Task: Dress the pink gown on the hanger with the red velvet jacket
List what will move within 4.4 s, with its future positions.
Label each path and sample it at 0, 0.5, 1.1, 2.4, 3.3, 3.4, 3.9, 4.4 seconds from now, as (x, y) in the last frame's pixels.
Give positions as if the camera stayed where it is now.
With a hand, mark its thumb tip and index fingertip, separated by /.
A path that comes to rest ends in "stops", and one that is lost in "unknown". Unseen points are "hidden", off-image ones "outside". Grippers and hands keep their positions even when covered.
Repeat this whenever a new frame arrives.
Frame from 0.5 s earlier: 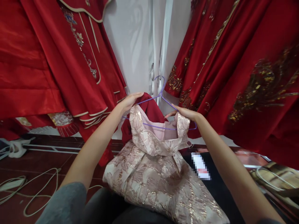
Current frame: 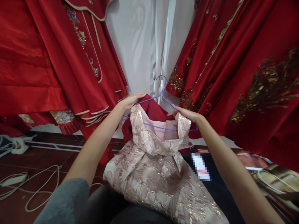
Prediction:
red velvet jacket: (149, 111) (159, 110) (160, 114) (158, 122) (162, 127) stops
left hand: (147, 95)/(148, 97) (146, 100)/(143, 99) (130, 106)/(129, 103) (151, 123)/(153, 117) (153, 122)/(154, 117) (154, 121)/(154, 116) (157, 118)/(155, 116) (157, 119)/(157, 116)
right hand: (173, 106)/(170, 117) (182, 107)/(181, 101) (205, 118)/(200, 113) (170, 129)/(171, 124) (161, 125)/(166, 120) (163, 123)/(168, 118) (163, 120)/(165, 119) (162, 119)/(165, 118)

